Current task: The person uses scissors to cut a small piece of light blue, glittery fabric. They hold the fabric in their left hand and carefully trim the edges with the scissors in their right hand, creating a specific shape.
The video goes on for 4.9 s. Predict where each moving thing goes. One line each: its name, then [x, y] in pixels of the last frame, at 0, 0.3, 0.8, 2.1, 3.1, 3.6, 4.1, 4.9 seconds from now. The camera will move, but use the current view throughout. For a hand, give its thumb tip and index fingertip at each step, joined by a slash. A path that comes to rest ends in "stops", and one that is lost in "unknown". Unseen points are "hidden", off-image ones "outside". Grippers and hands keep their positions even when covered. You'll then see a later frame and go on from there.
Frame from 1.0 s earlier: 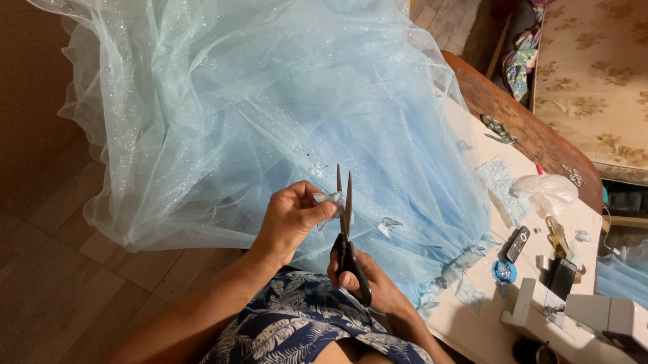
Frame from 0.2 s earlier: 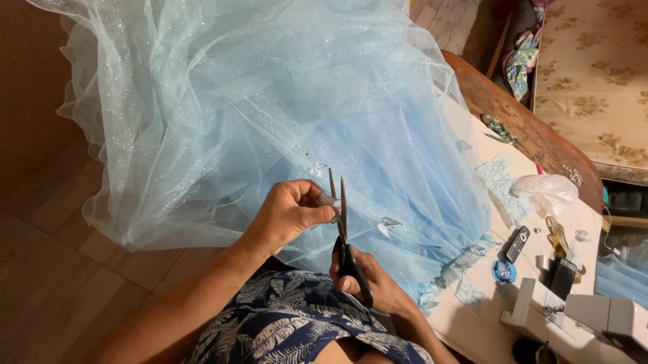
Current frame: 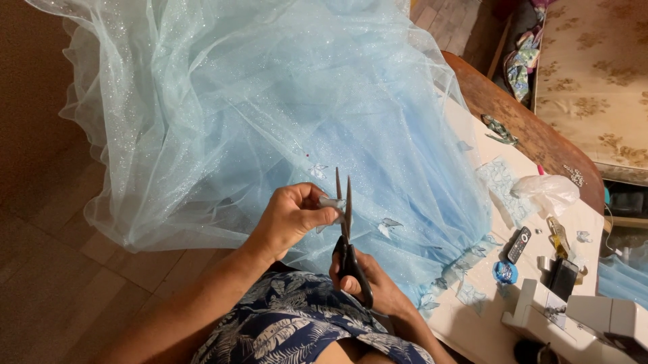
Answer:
left hand: [336, 214]/[324, 211] [336, 214]/[328, 205] [334, 208]/[327, 200] [329, 214]/[316, 192] [337, 218]/[326, 200] [333, 214]/[323, 195] [333, 217]/[323, 195] [336, 220]/[325, 204]
right hand: [342, 283]/[333, 276] [343, 279]/[331, 270] [341, 280]/[333, 273] [340, 280]/[338, 277] [337, 277]/[326, 267] [339, 286]/[329, 273] [338, 283]/[331, 273] [334, 280]/[320, 269]

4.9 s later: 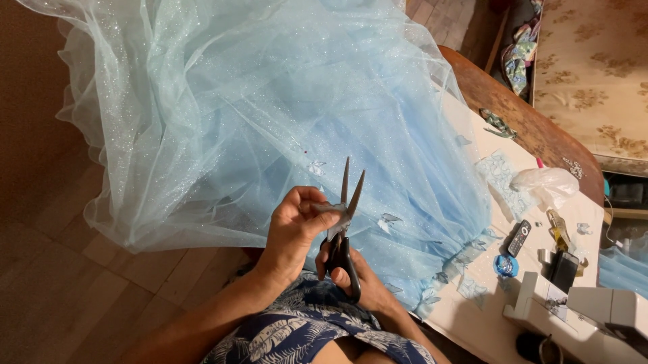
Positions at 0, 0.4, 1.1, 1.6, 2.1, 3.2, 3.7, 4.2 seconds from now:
black-handled scissors: [340, 232] [339, 230] [336, 230] [332, 230] [396, 233] [420, 327] [371, 310] [403, 340]
small light blue fabric piece: [332, 213] [331, 213] [327, 213] [319, 212] [243, 193] hidden [300, 292] hidden
left hand: [336, 215]/[325, 200] [334, 215]/[322, 200] [327, 214]/[316, 195] [322, 211]/[312, 192] [249, 188]/[237, 180] [317, 212]/[313, 202] [300, 303]/[299, 293] [293, 340]/[292, 335]
right hand: [335, 275]/[321, 265] [333, 275]/[316, 263] [331, 274]/[319, 263] [327, 273]/[317, 263] [373, 260]/[364, 247] [389, 347]/[391, 335] [358, 326]/[368, 335] outside

